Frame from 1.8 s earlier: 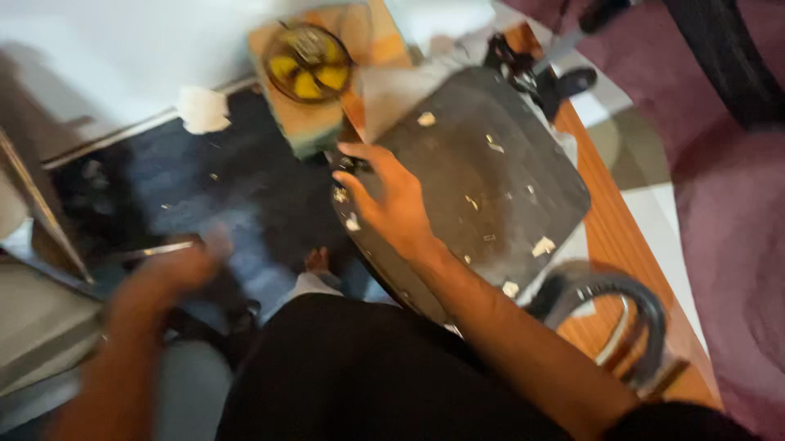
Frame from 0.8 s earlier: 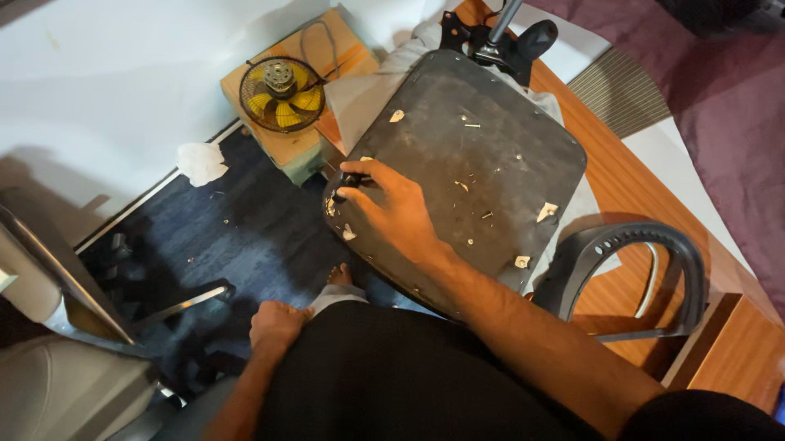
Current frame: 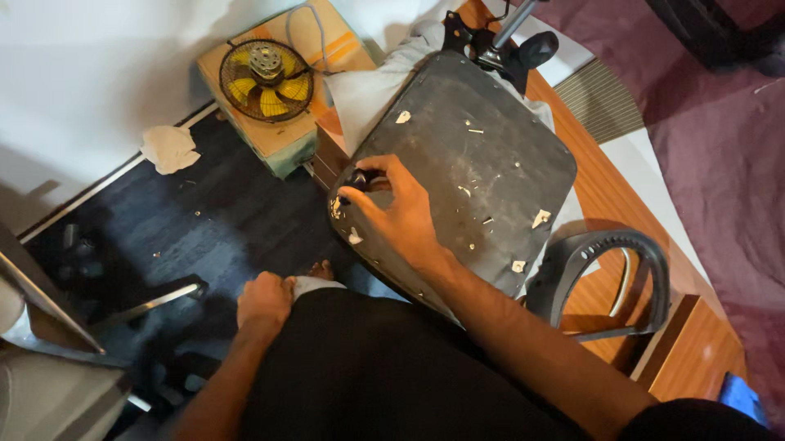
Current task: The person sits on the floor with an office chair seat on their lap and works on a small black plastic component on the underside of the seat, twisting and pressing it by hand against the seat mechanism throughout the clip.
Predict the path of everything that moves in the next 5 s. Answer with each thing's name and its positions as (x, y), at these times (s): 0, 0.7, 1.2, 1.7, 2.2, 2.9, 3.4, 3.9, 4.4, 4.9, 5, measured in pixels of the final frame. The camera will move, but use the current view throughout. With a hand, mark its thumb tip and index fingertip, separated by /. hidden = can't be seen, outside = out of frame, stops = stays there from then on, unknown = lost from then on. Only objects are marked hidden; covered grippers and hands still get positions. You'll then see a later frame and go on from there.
black-handled screwdriver: (356, 181) (345, 191) (337, 188) (344, 187) (341, 191) (337, 203) (339, 207) (343, 211) (324, 162) (315, 202) (318, 204)
small metal screw: (487, 220) (487, 220) (487, 220) (487, 220) (487, 220) (487, 220) (487, 220) (487, 220) (474, 213) (461, 206) (441, 194)
left hand: (294, 279)/(280, 291) (349, 209)/(336, 186) (342, 203)/(334, 178) (346, 201)/(342, 177) (340, 207)/(338, 177) (333, 214)/(334, 191) (339, 221)/(339, 193) (349, 220)/(346, 204) (330, 185)/(314, 179) (337, 211)/(325, 230) (339, 214)/(327, 233)
right hand: (345, 193)/(362, 166) (347, 204)/(353, 173) (342, 201)/(347, 169) (344, 198)/(347, 167) (349, 205)/(347, 170) (331, 218)/(335, 185) (335, 223)/(342, 190) (339, 223)/(349, 191) (487, 225)/(489, 208) (465, 208)/(467, 202) (447, 195)/(448, 186)

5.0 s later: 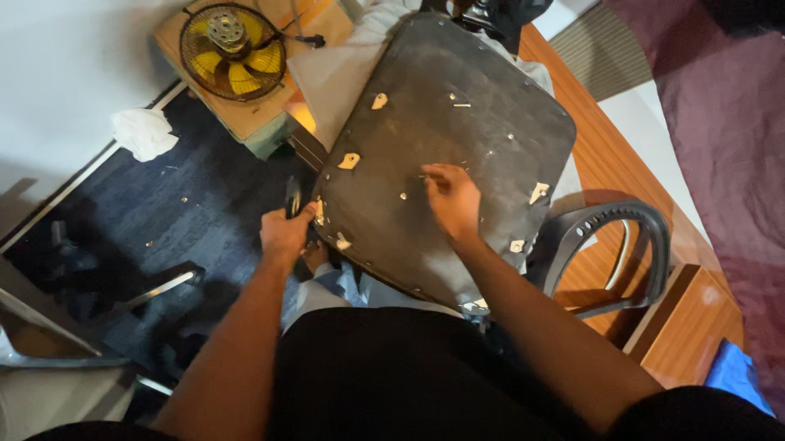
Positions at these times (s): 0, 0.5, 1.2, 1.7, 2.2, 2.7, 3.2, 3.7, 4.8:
black-handled screwdriver: (293, 196) (305, 191) (310, 171) (348, 147) (358, 109) (365, 118) (375, 120) (366, 123) (378, 136)
small metal screw: (423, 176) (352, 162) (341, 160) hidden hidden hidden hidden hidden hidden
left hand: (316, 204)/(307, 225) (315, 204)/(300, 210) (318, 186)/(306, 186) (349, 165)/(343, 139) (356, 134)/(356, 116) (364, 142)/(362, 125) (370, 144)/(366, 118) (367, 146)/(358, 108) (370, 155)/(362, 123)
right hand: (429, 178)/(429, 168) (355, 163)/(358, 152) (346, 160)/(354, 154) (356, 158)/(352, 119) (364, 122)/(367, 78) (370, 130)/(370, 89) (368, 134)/(372, 98) (365, 135)/(371, 100) (365, 150)/(371, 120)

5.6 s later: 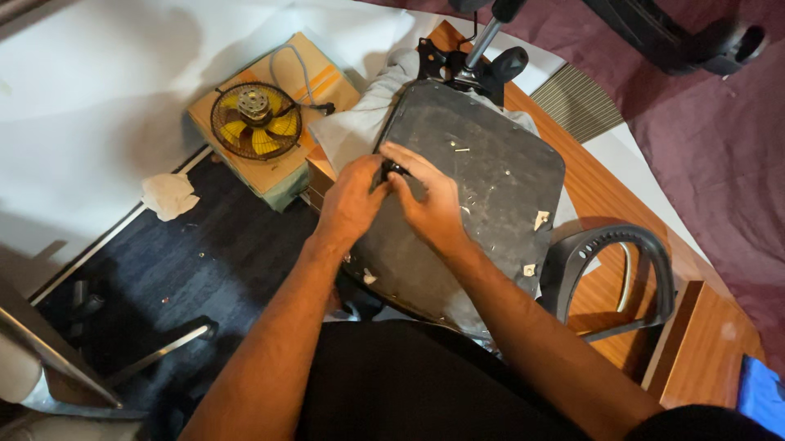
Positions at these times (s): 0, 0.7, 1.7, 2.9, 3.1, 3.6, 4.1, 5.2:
black-handled screwdriver: (391, 168) (398, 161) (407, 167) (407, 165) (407, 166) (407, 161) (398, 162) (400, 164)
right hand: (389, 175)/(387, 150) (389, 165)/(400, 145) (394, 169)/(404, 150) (398, 170)/(415, 154) (402, 172)/(411, 153) (399, 165)/(415, 151) (395, 171)/(404, 151) (395, 173)/(401, 152)

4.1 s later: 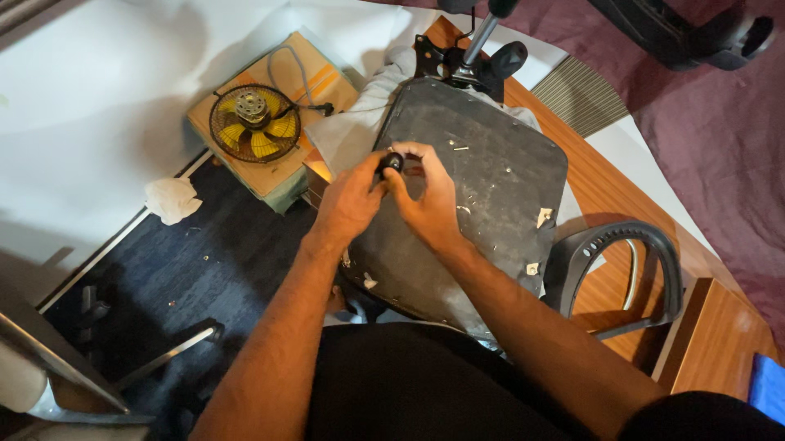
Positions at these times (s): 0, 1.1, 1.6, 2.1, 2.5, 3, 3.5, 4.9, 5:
left hand: (391, 181)/(383, 147) (388, 182)/(383, 152) (384, 183)/(378, 156) (386, 182)/(381, 156) (389, 184)/(383, 157) (391, 180)/(387, 157) (390, 190)/(382, 160) stops

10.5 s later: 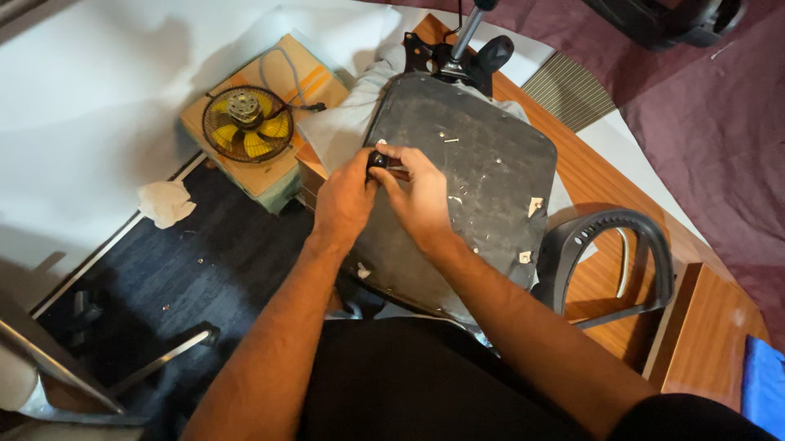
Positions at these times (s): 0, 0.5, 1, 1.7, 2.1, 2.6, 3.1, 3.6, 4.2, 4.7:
black-handled screwdriver: (377, 160) (383, 162) (387, 168) (381, 169) (378, 167) (377, 160) (380, 160) (383, 160) (410, 170) (350, 188)
left hand: (378, 176)/(374, 150) (383, 178)/(379, 157) (383, 182)/(380, 164) (379, 183)/(375, 160) (380, 184)/(375, 161) (377, 177)/(375, 152) (382, 176)/(377, 156) (380, 177)/(383, 154) (411, 186)/(396, 167) (362, 201)/(337, 197)
right hand: (376, 171)/(382, 143) (381, 172)/(384, 147) (382, 176)/(385, 151) (380, 180)/(380, 152) (383, 178)/(381, 149) (377, 172)/(381, 146) (383, 171)/(382, 142) (376, 172)/(389, 148) (439, 184)/(443, 163) (462, 165)/(458, 145)

